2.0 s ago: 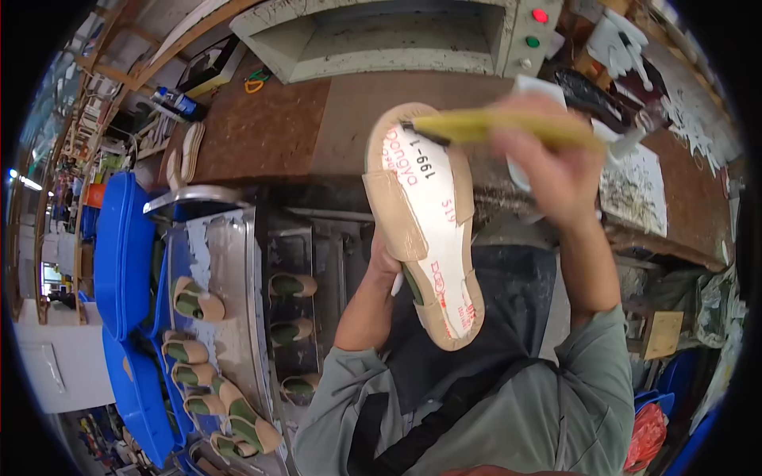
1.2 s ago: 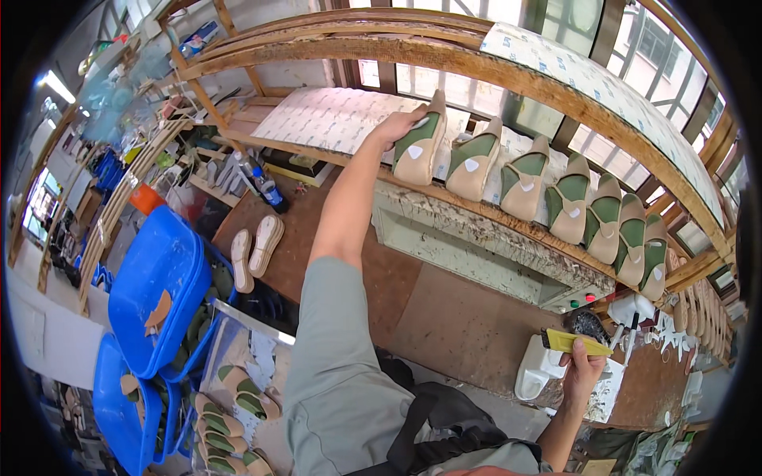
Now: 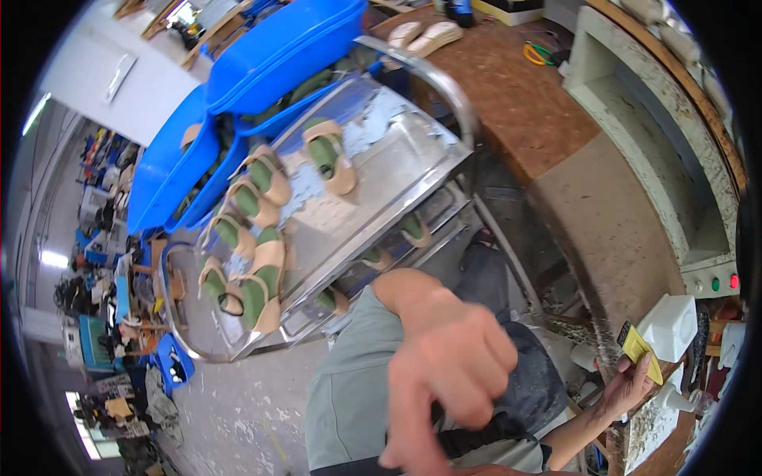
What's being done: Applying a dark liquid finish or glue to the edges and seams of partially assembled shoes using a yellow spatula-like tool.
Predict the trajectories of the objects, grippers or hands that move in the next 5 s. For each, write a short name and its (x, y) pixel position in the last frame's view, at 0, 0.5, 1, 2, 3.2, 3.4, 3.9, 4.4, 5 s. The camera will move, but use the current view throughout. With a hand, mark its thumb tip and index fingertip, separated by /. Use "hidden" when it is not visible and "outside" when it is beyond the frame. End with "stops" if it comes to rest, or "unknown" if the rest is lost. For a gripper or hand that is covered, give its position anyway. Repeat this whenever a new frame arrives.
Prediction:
yellow-handled glue brush: (639, 352) (623, 364) (645, 377) (636, 377) (639, 431) (632, 439) (604, 463) (607, 459) (589, 467)
beige sandal on green last: (329, 156) (327, 154) (568, 282) (570, 349) (585, 402) (582, 409) (578, 413) (586, 413) (587, 412)
left hand: (389, 440)/(432, 453) (328, 137)/(325, 137) (557, 283)/(570, 248) (571, 331)/(589, 316) (569, 407)/(588, 417) (567, 412)/(586, 424) (565, 414)/(581, 431) (578, 411)/(589, 424) (588, 408)/(599, 421)
right hand: (650, 356)/(644, 347) (633, 370)/(626, 363) (648, 381)/(648, 372) (637, 372)/(635, 370) (634, 433)/(644, 427) (626, 443)/(638, 436) (599, 467)/(610, 459) (601, 461)/(612, 454) (582, 470)/(595, 464)

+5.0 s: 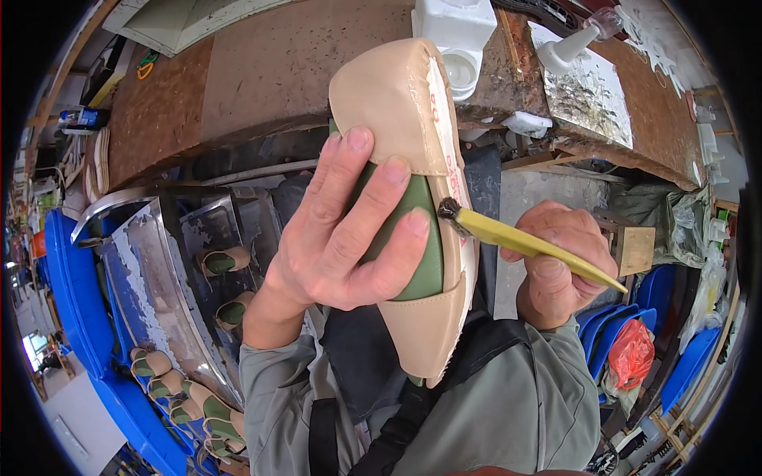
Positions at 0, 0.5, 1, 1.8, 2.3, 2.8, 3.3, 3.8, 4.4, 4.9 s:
yellow-handled glue brush: (532, 246) (534, 277) (560, 229) (562, 228) (580, 178) (501, 53) (486, 82) (496, 83) (497, 143) (508, 249)
beige sandal on green last: (408, 214) (398, 205) (396, 204) (401, 203) (397, 203) (392, 178) (363, 125) (362, 108) (364, 129) (357, 164)
left hand: (399, 211)/(415, 212) (399, 198)/(417, 198) (385, 213)/(426, 228) (386, 221)/(431, 234) (387, 210)/(406, 213) (392, 186)/(354, 164) (368, 128)/(339, 94) (363, 111)/(345, 80) (356, 120)/(346, 96) (344, 142)/(334, 120)
right hand: (527, 260)/(535, 233) (527, 294)/(537, 264) (570, 247)/(566, 218) (558, 250)/(571, 212) (581, 200)/(573, 171) (503, 69)/(488, 61) (478, 79)/(476, 79) (495, 76)/(489, 76) (485, 151)/(489, 129) (496, 263)/(502, 227)

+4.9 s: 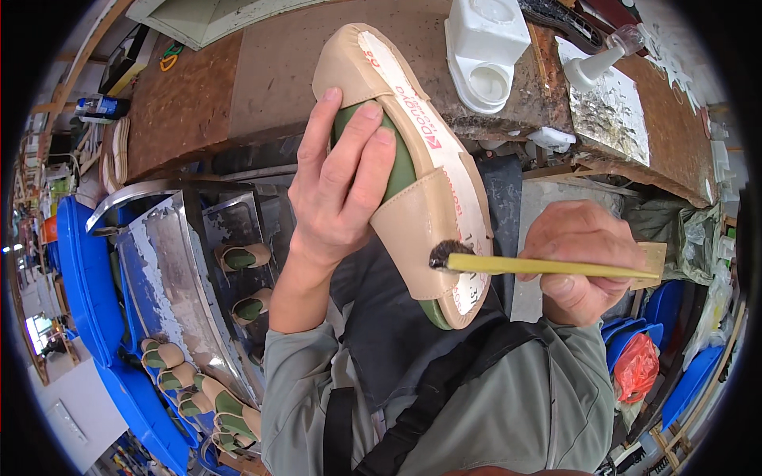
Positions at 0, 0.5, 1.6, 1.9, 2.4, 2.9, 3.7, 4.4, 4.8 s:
yellow-handled glue brush: (545, 267) (547, 283) (577, 279) (579, 268) (587, 261) (591, 266) (605, 274) (606, 255) (595, 253)
beige sandal on green last: (407, 176) (415, 203) (462, 242) (468, 246) (475, 238) (475, 232) (466, 228) (430, 206) (422, 202)
left hand: (392, 153)/(391, 133) (402, 183)/(389, 139) (462, 262)/(461, 199) (463, 290)/(480, 219) (472, 299)/(491, 242) (468, 299)/(493, 243) (452, 287)/(470, 215) (393, 213)/(403, 142) (390, 194)/(390, 135)
right hand: (534, 278)/(541, 247) (539, 296)/(544, 267) (579, 297)/(581, 266) (590, 284)/(584, 251) (588, 289)/(588, 250) (592, 296)/(591, 255) (611, 292)/(606, 258) (606, 282)/(608, 239) (590, 275)/(594, 237)

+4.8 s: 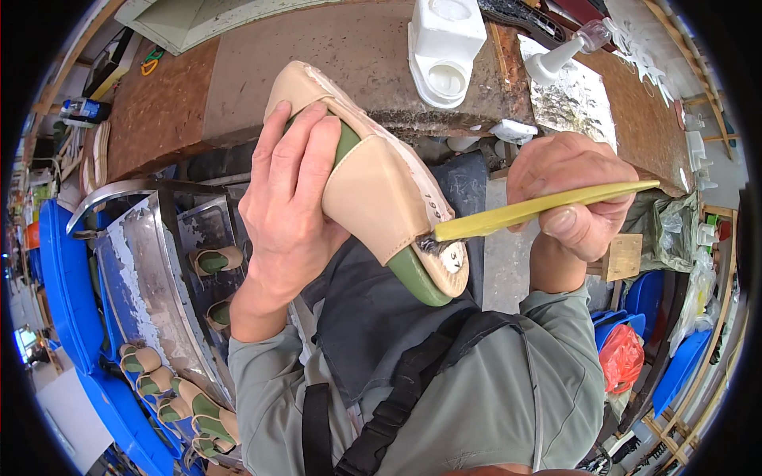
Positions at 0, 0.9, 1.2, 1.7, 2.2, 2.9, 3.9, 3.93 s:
yellow-handled glue brush: (539, 208) (554, 190) (525, 102) (471, 92) (460, 73) (480, 103) (494, 179) (494, 184)
beige sandal on green last: (371, 181) (374, 175) (352, 169) (343, 154) (388, 129) (391, 147) (390, 180) (389, 184)
left hand: (345, 177)/(337, 118) (415, 234)/(404, 157) (352, 212)/(354, 131) (292, 139)/(345, 131) (378, 149)/(390, 107) (390, 199)/(384, 104) (374, 174)/(389, 113) (371, 175)/(388, 114)
right hand: (536, 230)/(536, 192) (548, 218)/(547, 200) (532, 106)/(523, 100) (463, 90)/(463, 89) (462, 70)/(461, 67) (476, 115)/(478, 94) (495, 191)/(496, 166) (494, 197)/(496, 172)

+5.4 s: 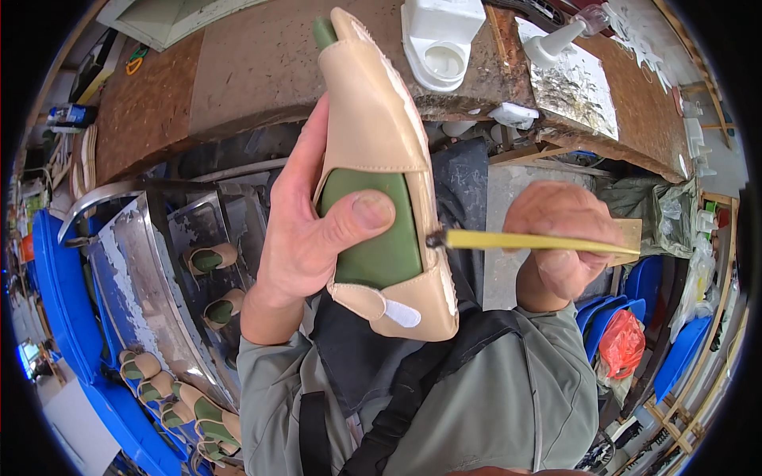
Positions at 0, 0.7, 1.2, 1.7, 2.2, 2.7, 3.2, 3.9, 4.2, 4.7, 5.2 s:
yellow-handled glue brush: (533, 240) (535, 182) (511, 101) (471, 75) (480, 108) (498, 199) (506, 283) (495, 262) (507, 268) (538, 322) (564, 338)
beige sandal on green last: (383, 184) (386, 179) (369, 122) (356, 81) (367, 84) (364, 143) (372, 190) (396, 242) (402, 261) (383, 216) (355, 200)
left hand: (387, 206)/(360, 104) (393, 244)/(368, 108) (313, 161)/(347, 110) (311, 100)/(342, 99) (328, 81)/(359, 74) (308, 100)/(358, 80) (298, 116)/(372, 106) (373, 171)/(425, 160) (413, 209)/(455, 185) (325, 140)/(397, 127) (272, 131)/(360, 115)
right hand: (535, 266)/(536, 232) (539, 189)/(535, 156) (500, 101)/(493, 97) (462, 73)/(461, 72) (478, 100)/(476, 93) (490, 218)/(491, 187) (503, 303)/(503, 268) (501, 293)/(480, 264) (514, 294)/(493, 273) (545, 317)/(540, 299) (596, 304)/(572, 291)

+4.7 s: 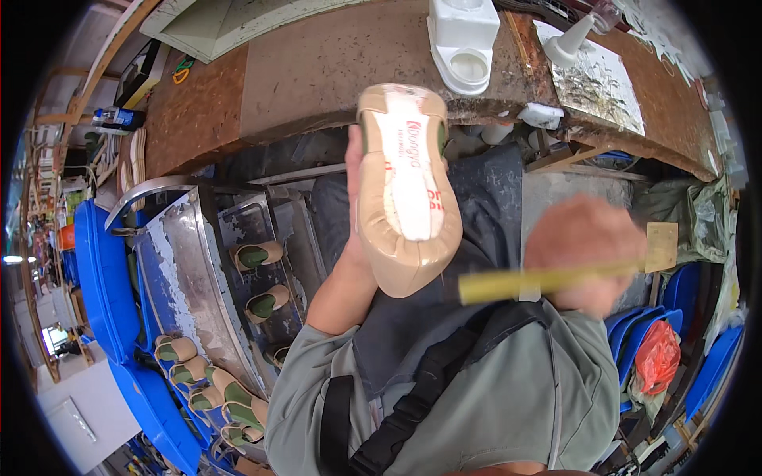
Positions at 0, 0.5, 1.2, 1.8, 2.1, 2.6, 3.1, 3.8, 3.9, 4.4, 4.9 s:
yellow-handled glue brush: (548, 280) (573, 293) (572, 244) (477, 174) (410, 62) (505, 51) outside outside outside (434, 77) (365, 127)
beige sandal on green last: (406, 190) (382, 176) (370, 159) (342, 164) (330, 181) (180, 113) (133, 15) (110, 8) (110, 8) hidden hidden
left hand: (358, 133)/(420, 121) (314, 126)/(389, 112) (284, 124)/(334, 91) (278, 168)/(344, 107) (253, 198)/(326, 109) (164, 117)/(200, 84) (120, 10)/(139, 14) (109, 61)/(118, 63) (133, 96)/(134, 102) (187, 332)/(179, 351) (248, 402)/(247, 400)
right hand: (554, 275)/(547, 256) (601, 256)/(576, 245) (578, 280)/(572, 261) (474, 177)/(458, 159) (400, 78)/(384, 56) (513, 42)/(505, 44) outside outside outside (437, 66)/(431, 77) (366, 117)/(364, 125)

